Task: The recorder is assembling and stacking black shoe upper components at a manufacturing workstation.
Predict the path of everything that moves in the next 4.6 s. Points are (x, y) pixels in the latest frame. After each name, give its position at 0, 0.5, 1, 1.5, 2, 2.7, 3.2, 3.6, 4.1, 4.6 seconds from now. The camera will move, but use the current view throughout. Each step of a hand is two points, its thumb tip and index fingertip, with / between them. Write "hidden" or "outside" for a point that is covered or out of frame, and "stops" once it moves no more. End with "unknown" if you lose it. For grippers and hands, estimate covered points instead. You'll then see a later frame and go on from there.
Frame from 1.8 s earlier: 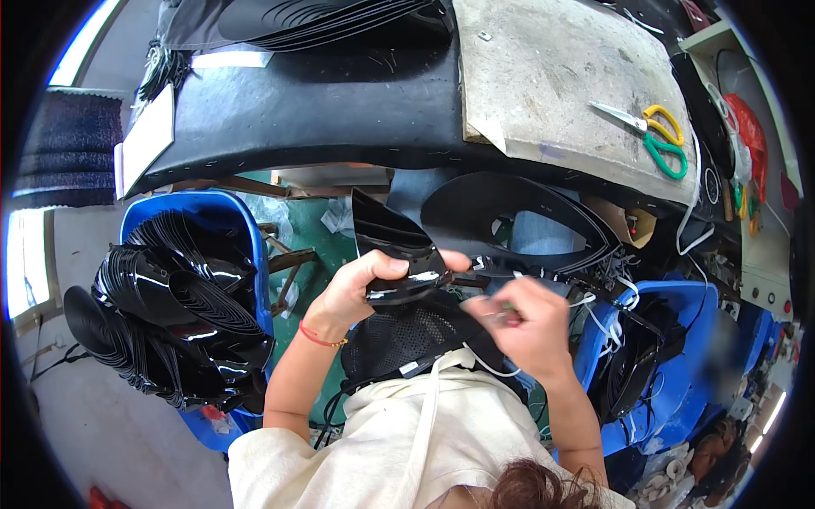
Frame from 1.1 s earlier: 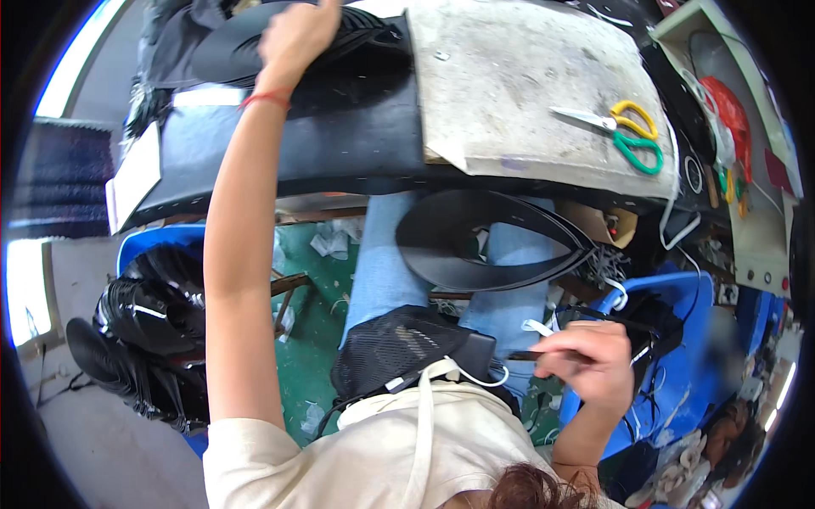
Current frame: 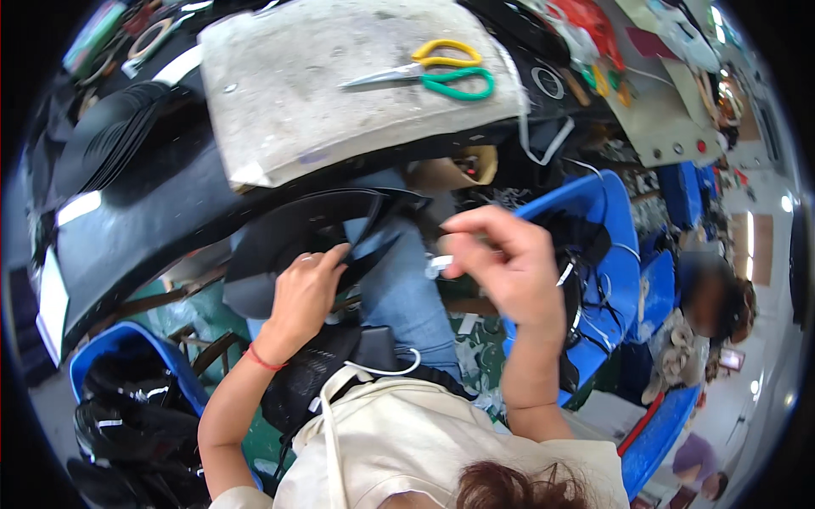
glossy black shoe upper: (312, 248) (260, 274) (232, 298) (234, 302) (240, 299) (212, 305) (227, 311) (232, 314) (91, 307) hidden
small thread snips: (490, 242) (329, 202) (365, 245) (341, 274) (370, 266) hidden hidden hidden (354, 284) (506, 221)
black tape strip with white backing: (439, 255) (315, 212) (324, 265) (306, 309) (306, 308) (278, 276) (293, 264) (293, 246) (317, 292) (466, 186)
left hand: (342, 269)/(343, 249) (315, 326)/(304, 292) (294, 319)/(299, 296) (310, 322)/(314, 294) (282, 335)/(287, 306) (258, 324)/(250, 292) (274, 331)/(270, 293) (235, 330)/(300, 272) (105, 281)/(119, 254) (266, 171)/(243, 176)
right hand: (455, 241)/(452, 229) (314, 225)/(320, 227) (328, 262)/(336, 249) (314, 308)/(331, 287) (338, 296)/(331, 276) (330, 270)/(327, 252) (296, 314)/(304, 310) (309, 315)/(318, 312) (335, 304)/(316, 292) (467, 219)/(463, 181)

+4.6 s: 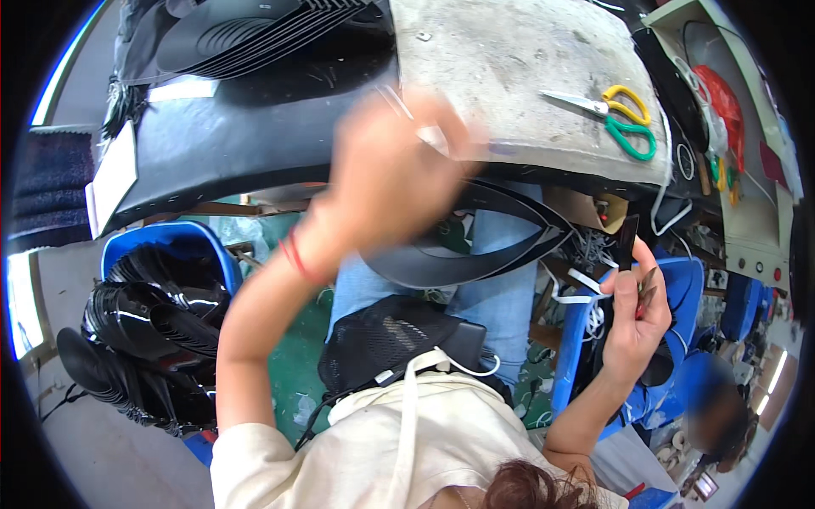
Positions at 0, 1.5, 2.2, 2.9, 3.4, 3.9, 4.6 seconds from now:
glossy black shoe upper: (465, 242) (450, 233) (409, 258) (386, 248) (388, 253) (402, 264) (364, 255)
small thread snips: (646, 290) (661, 285) (526, 272) (529, 281) (534, 284) (538, 287) (593, 318)
black tape strip with white backing: (627, 244) (636, 250) (497, 233) (454, 295) (461, 297) (488, 291) (471, 281)
left hand: (464, 145)/(432, 136) (512, 268)/(515, 245) (460, 318)/(467, 293) (445, 304)/(451, 286) (434, 306)/(442, 285) (409, 322)/(423, 288) (409, 310)/(403, 270)
right hand: (617, 274)/(625, 239) (635, 263)/(626, 248) (497, 255)/(502, 247) (473, 297)/(488, 290) (488, 310)/(509, 292) (491, 302)/(506, 295) (602, 295)/(568, 279)

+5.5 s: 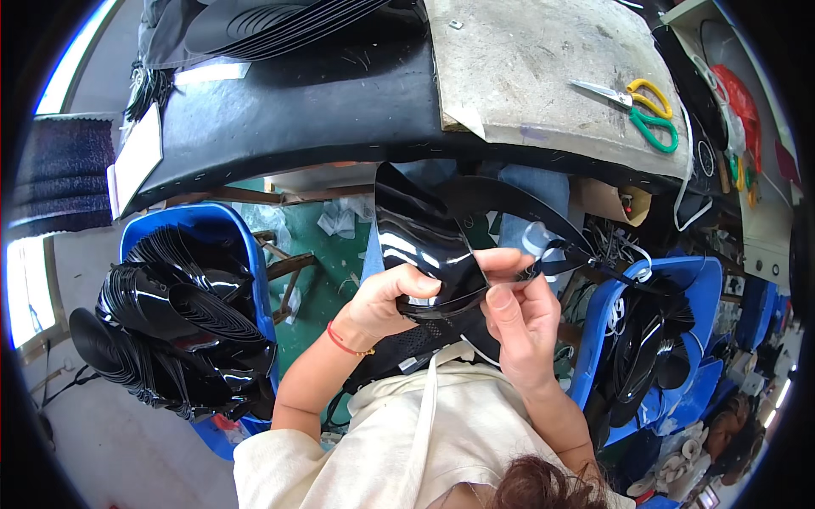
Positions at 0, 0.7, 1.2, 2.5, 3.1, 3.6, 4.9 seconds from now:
glossy black shoe upper: (427, 244) (271, 195) hidden hidden hidden hidden hidden
glossy black shoe upper: (507, 210) (507, 210) (507, 210) (440, 210) (440, 214) (439, 242) (164, 152)
small thread snips: hidden (598, 288) (691, 325) (575, 253) (582, 264) (545, 266) hidden
black tape strip with white backing: (541, 261) (562, 270) (679, 286) (508, 252) (510, 256) (500, 285) (534, 197)
left hand: (436, 288)/(500, 250) (354, 211)/(380, 168) (462, 136)/(456, 93) (490, 264)/(505, 240) (477, 266)/(489, 250) (484, 290)/(485, 261) (227, 125)/(201, 109)
right hand: (492, 295)/(493, 283) (562, 287)/(555, 279) (669, 315)/(680, 273) (530, 256)/(547, 250) (536, 262)/(555, 250) (510, 280)/(524, 268) (586, 240)/(589, 244)

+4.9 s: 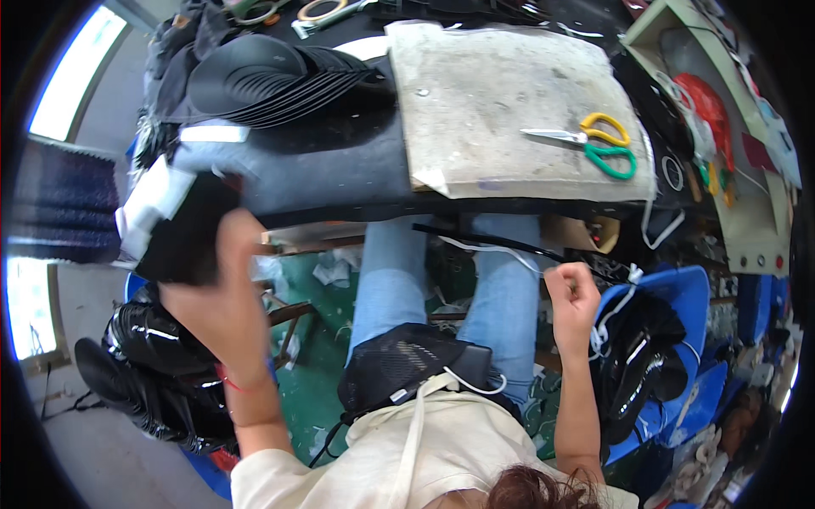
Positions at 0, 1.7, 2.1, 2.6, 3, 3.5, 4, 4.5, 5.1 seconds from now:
small nested stack of black shoe uppers: (280, 80) (46, 378) (88, 361) (83, 370) (86, 378) (111, 381) stops
small thread snips: hidden hidden hidden hidden hidden (673, 299) (666, 224) (596, 120) (609, 100)
left hand: (235, 208)/(213, 194) (80, 386)/(79, 380) (122, 380)/(117, 369) (119, 380)/(110, 383) (141, 362)/(125, 362) (140, 330)/(117, 322) (327, 278)/(324, 217) (465, 248)/(463, 187) (587, 183)/(572, 128)
right hand: (548, 274)/(552, 277) (627, 148)/(627, 129) (624, 153)/(624, 145) (604, 161)/(601, 158) (616, 193)/(612, 187) (667, 300)/(653, 303) (657, 211)/(650, 207) (595, 127)/(598, 115) unknown

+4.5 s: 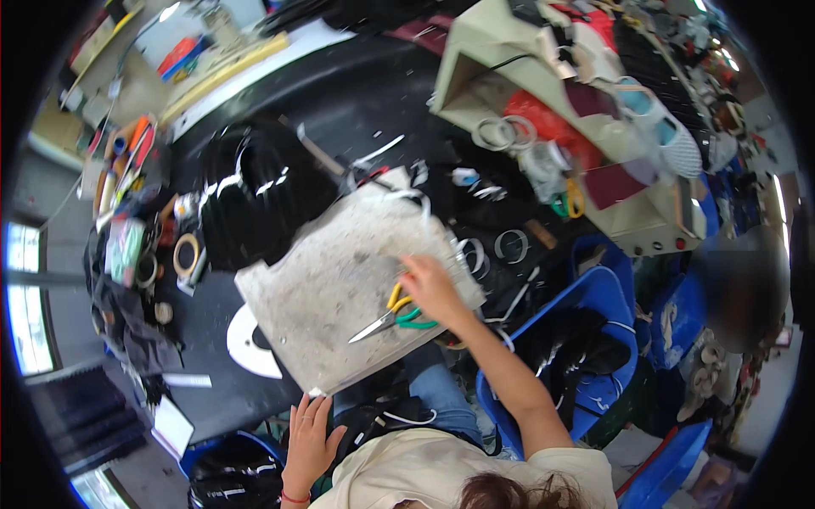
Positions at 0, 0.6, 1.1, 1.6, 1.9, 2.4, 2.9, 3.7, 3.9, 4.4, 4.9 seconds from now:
long nested stack of glossy black shoe uppers: (652, 70) (652, 70) (646, 84) (643, 84) (651, 84) hidden (307, 236) (257, 326) (241, 323) (224, 370) (207, 360)
left hand: (342, 433)/(327, 404) (368, 414)/(354, 379) (395, 395)/(381, 358) (398, 385)/(383, 346) (403, 379)/(389, 341) (422, 292)/(416, 249) (345, 334)/(298, 305) (234, 414)/(278, 351) (277, 445)/(274, 355) (304, 481)/(275, 416) (293, 480)/(271, 444)
right hand: (402, 281)/(404, 262) (661, 81)/(672, 78) (663, 134)/(653, 84) (667, 150)/(662, 92) (665, 145)/(668, 106) (663, 47)/(697, 18) (279, 281)/(334, 249) (289, 348)/(309, 308) (304, 372)/(310, 298) (368, 323)/(360, 184) (341, 252)/(326, 179)

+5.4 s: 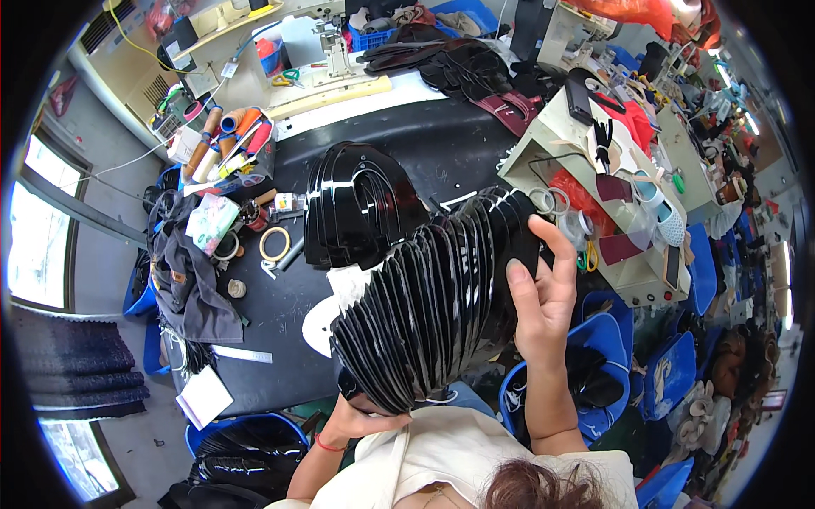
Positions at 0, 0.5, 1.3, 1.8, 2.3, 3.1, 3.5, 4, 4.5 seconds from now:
long nested stack of glossy black shoe uppers: (430, 305) (428, 311) (427, 321) (431, 319) (434, 319) (432, 314) (430, 314) (414, 315) (398, 313)
left hand: (407, 420)/(399, 374) (405, 424)/(398, 371) (400, 435)/(399, 384) (405, 435)/(401, 382) (410, 433)/(406, 392) (422, 430)/(411, 384) (427, 424)/(419, 388) (426, 413)/(420, 392) (422, 404)/(413, 376)
right hand: (512, 268)/(526, 222) (502, 263)/(495, 240) (479, 301)/(484, 274) (475, 308)/(481, 281) (464, 318)/(483, 272) (443, 338)/(503, 261) (441, 337)/(510, 254) (422, 332)/(511, 239) (402, 344)/(486, 232)

